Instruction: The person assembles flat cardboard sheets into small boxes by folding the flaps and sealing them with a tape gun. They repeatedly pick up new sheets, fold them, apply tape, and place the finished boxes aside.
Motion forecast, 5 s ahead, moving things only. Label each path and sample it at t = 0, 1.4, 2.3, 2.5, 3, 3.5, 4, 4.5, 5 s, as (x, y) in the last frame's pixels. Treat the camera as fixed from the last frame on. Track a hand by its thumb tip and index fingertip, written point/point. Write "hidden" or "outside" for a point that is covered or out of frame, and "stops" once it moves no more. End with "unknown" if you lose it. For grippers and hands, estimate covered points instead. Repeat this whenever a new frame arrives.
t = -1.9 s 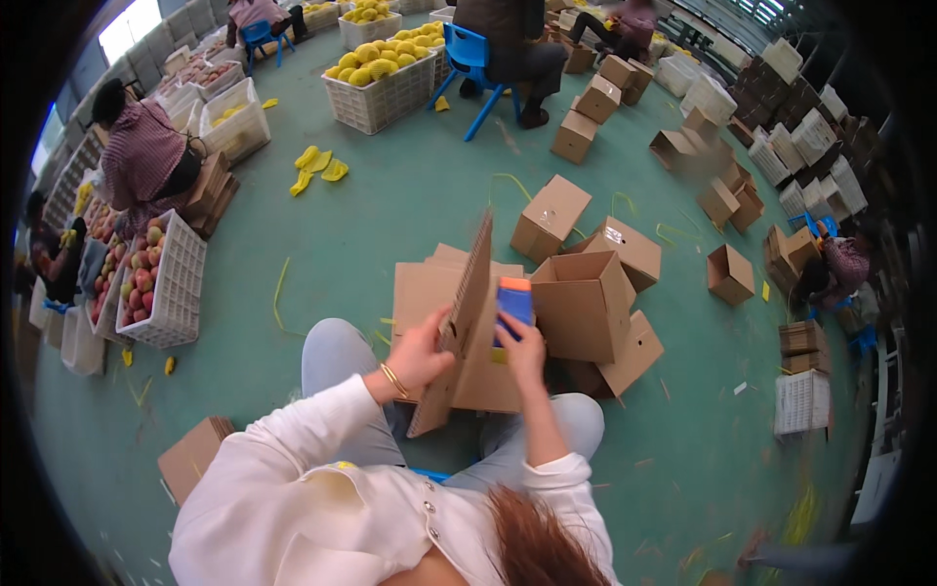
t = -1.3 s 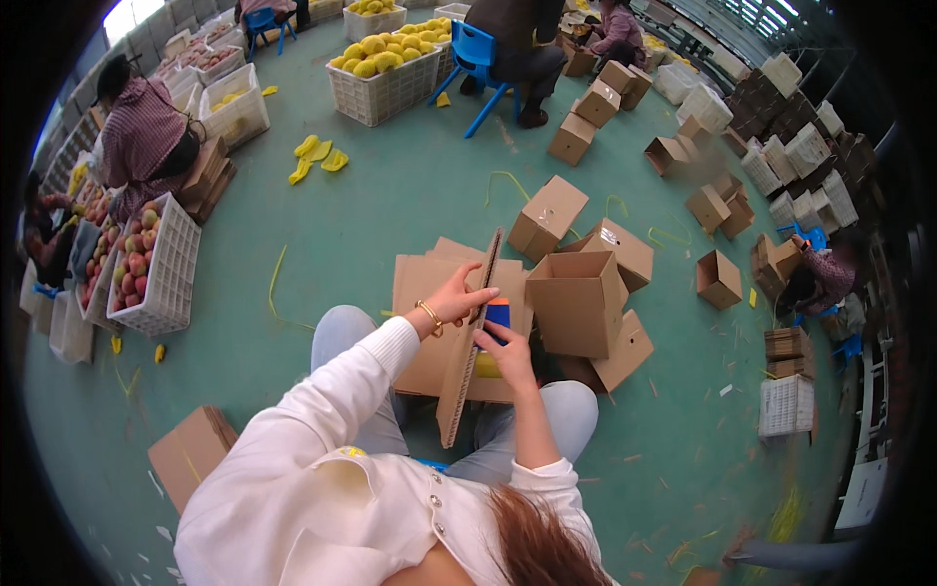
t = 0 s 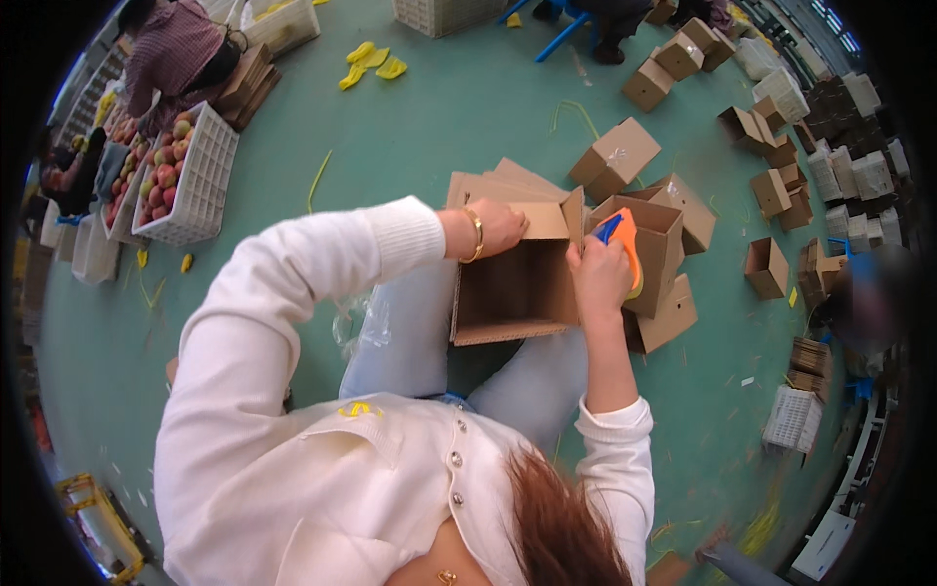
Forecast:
blue and orange tape gun: (618, 246) (597, 229) (611, 248) (620, 257) (617, 253) (584, 237) (603, 246) (568, 276) (582, 284)
brown cardboard box: (515, 267) (510, 243) (515, 241) (529, 253) (520, 251) (515, 246) (515, 255) (513, 260) (521, 253)
left hand: (503, 236)/(517, 222) (497, 265)/(525, 225) (490, 167)/(500, 151) (503, 183)/(516, 177) (517, 258)/(500, 200) (502, 176)/(511, 154) (543, 217)/(535, 195) (550, 222)/(540, 203) (551, 213)/(540, 196)
right hand: (574, 247)/(588, 252) (534, 239)/(562, 238) (564, 253)/(576, 248) (575, 257)/(585, 259) (568, 255)/(581, 262) (521, 254)/(550, 251) (581, 291)/(606, 256) (550, 307)/(598, 276) (549, 321)/(601, 293)

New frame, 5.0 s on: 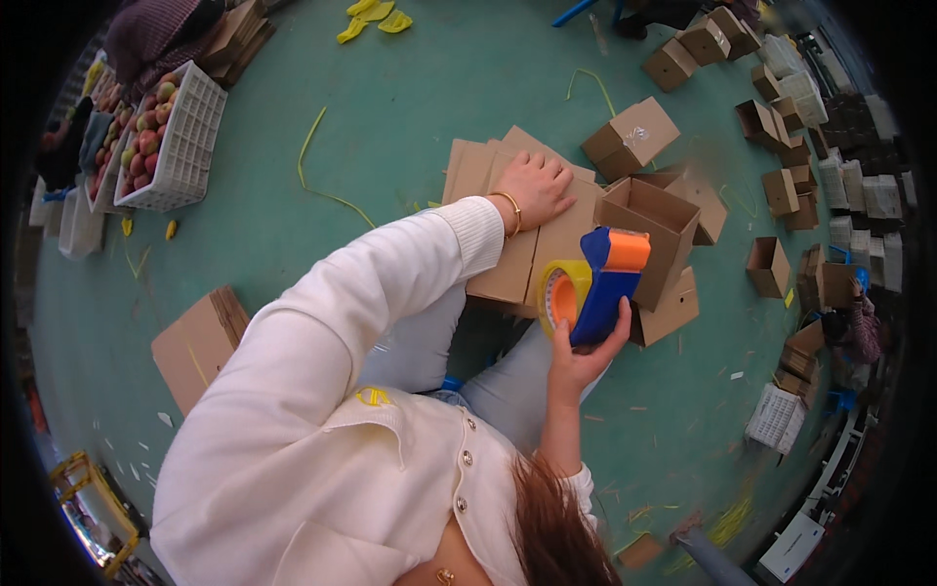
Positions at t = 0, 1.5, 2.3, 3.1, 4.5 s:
blue and orange tape gun: (600, 286) (560, 277) (543, 251) (513, 358) (602, 257)
brown cardboard box: (533, 239) (529, 226) (523, 238) (538, 243) (601, 140)
left hand: (570, 198)/(559, 178) (588, 154)/(568, 166) (528, 193)/(520, 196) (577, 176)/(548, 176) (428, 243)/(425, 239)
right hand: (561, 322)/(620, 299) (529, 319)/(572, 285) (509, 296)/(559, 245) (483, 393)/(520, 357) (587, 266)/(607, 242)

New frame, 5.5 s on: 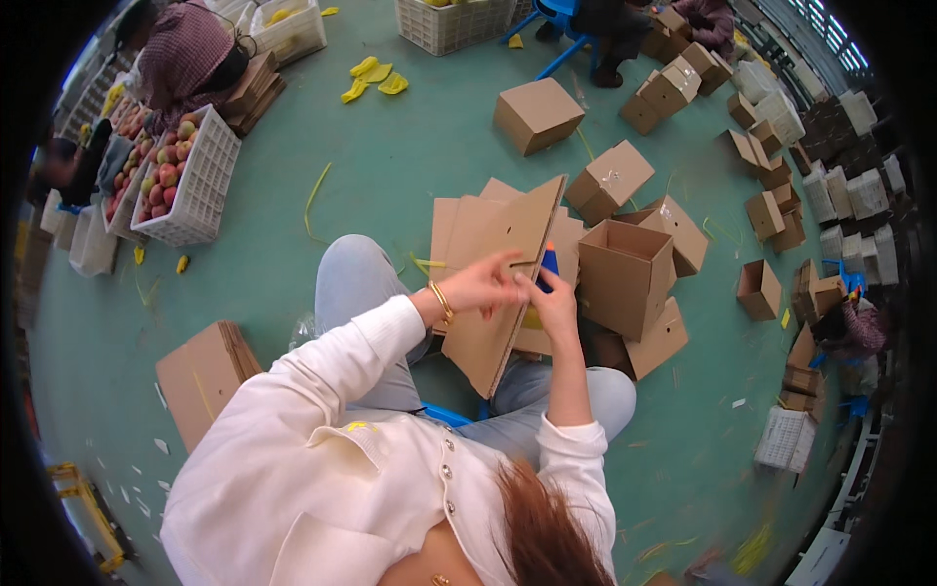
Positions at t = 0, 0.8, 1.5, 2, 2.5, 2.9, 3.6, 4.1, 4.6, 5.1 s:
blue and orange tape gun: (545, 275) (603, 309) (569, 296) (579, 303) (583, 284) (581, 280) (589, 281) (560, 262) (593, 262) (529, 267)
brown cardboard box: (501, 286) (496, 277) (480, 282) (500, 264) (496, 251) (492, 253) (510, 252) (506, 249) (511, 259) (496, 267)
left hand: (525, 278)/(513, 242) (441, 209)/(469, 202) (477, 299)/(488, 271) (470, 293)/(544, 234) (475, 282)/(516, 214) (470, 279)/(514, 228) (502, 231)/(504, 183) (502, 205)/(508, 184) (528, 218)/(527, 195) (519, 227)/(524, 206)
right hand: (514, 275)/(524, 263) (572, 320)/(577, 323) (529, 292)/(542, 305) (534, 298)/(547, 309) (542, 281)/(556, 294) (532, 277)/(547, 288) (543, 282)/(555, 285) (490, 279)/(524, 282) (571, 292)/(600, 265) (530, 299)/(563, 271)

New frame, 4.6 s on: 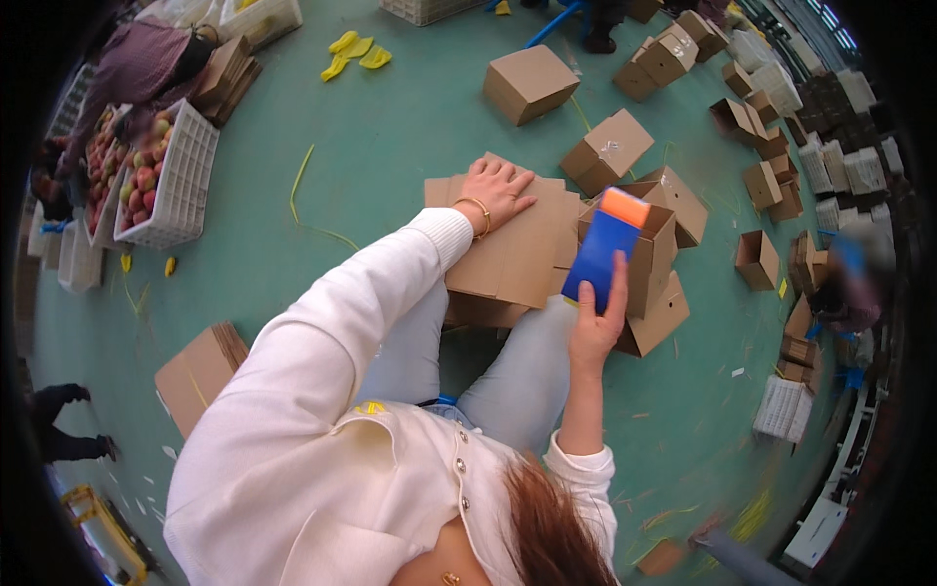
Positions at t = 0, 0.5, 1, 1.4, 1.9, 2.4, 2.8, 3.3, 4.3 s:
blue and orange tape gun: (605, 249) (538, 255) (526, 259) (517, 275) (516, 293) (523, 288) (515, 280) (509, 269) (533, 259)
brown cardboard box: (515, 242) (499, 251) (500, 248) (507, 234) (507, 234) (507, 234) (507, 234) (507, 234) (500, 244)
left hand: (532, 198)/(529, 173) (522, 208)/(527, 185) (528, 201)/(524, 192) (529, 193)/(512, 224) (528, 231)/(508, 241) (529, 231)/(522, 233) (520, 166)/(514, 172) (519, 139)/(511, 144) (553, 186)/(539, 191)
right hand: (582, 281)/(612, 253) (540, 289)/(572, 258) (520, 295)/(552, 271) (502, 313)/(517, 298) (492, 329)/(512, 307) (502, 326)/(517, 303) (499, 315)/(516, 299) (504, 293)/(509, 291) (529, 267)/(537, 276)

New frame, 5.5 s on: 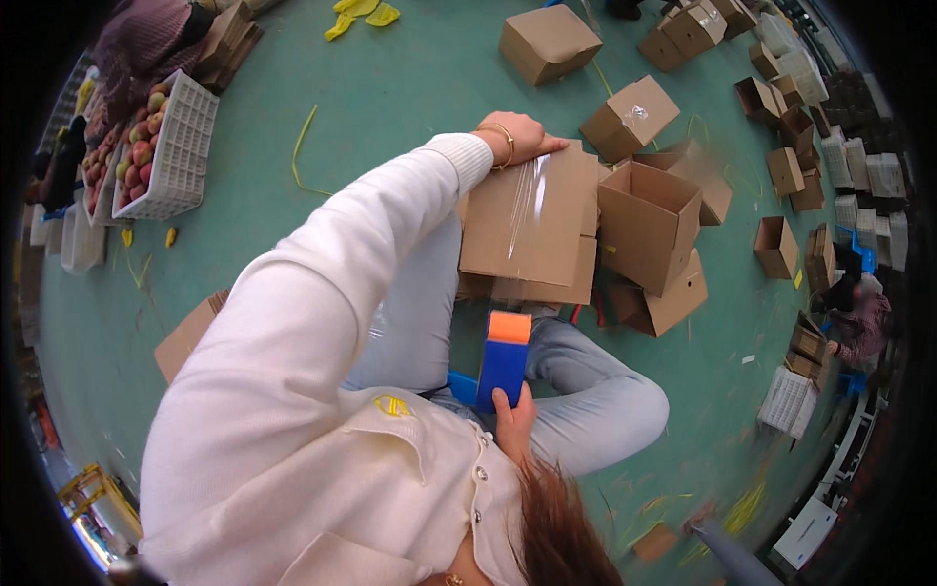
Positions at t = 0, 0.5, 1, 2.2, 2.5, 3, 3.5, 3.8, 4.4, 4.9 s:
blue and orange tape gun: (504, 359) (515, 395) (537, 419) (513, 319) (477, 306) (564, 220) (583, 238) (578, 211) (600, 194) (613, 197)
brown cardboard box: (524, 217) (532, 216) (536, 208) (532, 215) (529, 208) (597, 152) (644, 60) (628, 42) stops
brown cardboard box: hidden hidden hidden hidden hidden (514, 242) (525, 223) (521, 196) (546, 247) (552, 264)
left hand: (565, 144)/(533, 150) (564, 140)/(538, 146) (566, 131)/(528, 143) (566, 145)/(533, 154) (563, 155)/(542, 148) (625, 214)/(655, 190) (468, 244)/(455, 241) (511, 207)/(500, 179) (574, 244)/(550, 211) (552, 202)/(567, 177)
right hand: (495, 387)/(503, 383) (504, 416)/(513, 410) (532, 460)/(533, 443) (520, 283)/(518, 285) (511, 269)/(508, 274) (587, 201)/(574, 209) (569, 240)/(587, 249) (571, 216)/(584, 220) (571, 211)/(591, 205) (596, 230)/(625, 215)

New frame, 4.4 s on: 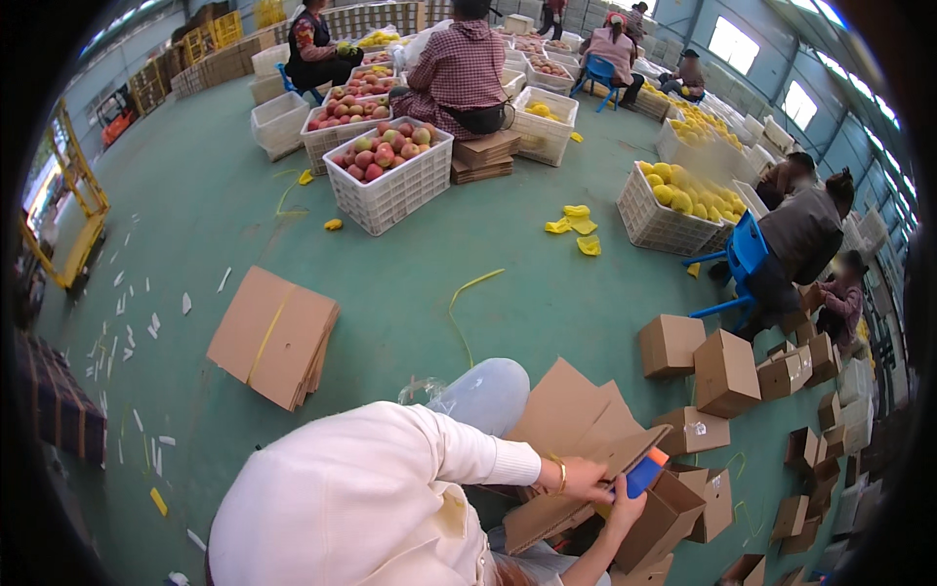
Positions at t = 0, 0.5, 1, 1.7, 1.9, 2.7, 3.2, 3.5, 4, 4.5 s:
blue and orange tape gun: (641, 475) (650, 479) (632, 509) (626, 501) (627, 505) (614, 503) (597, 485) (601, 498) (604, 520) (624, 523)
brown cardboard box: (586, 486) (584, 497) (583, 461) (564, 468) (567, 463) (563, 464) (566, 465) (575, 474) (562, 464) (578, 464)
left hand: (605, 494)/(603, 466) (615, 460)/(632, 451) (611, 411)/(628, 425) (516, 503)/(580, 485) (535, 482)/(593, 477) (537, 465)/(574, 454) (570, 454)/(595, 443) (594, 453)/(612, 435) (593, 447)/(607, 421) (616, 452)/(630, 427)
right hand: (616, 474)/(629, 479) (625, 493)/(649, 495) (599, 513)/(617, 530) (597, 504)/(612, 523) (597, 504)/(614, 521) (579, 501)/(595, 512) (551, 479)/(580, 492) (552, 486)/(574, 504) (580, 507)/(587, 525) (607, 507)/(619, 525)

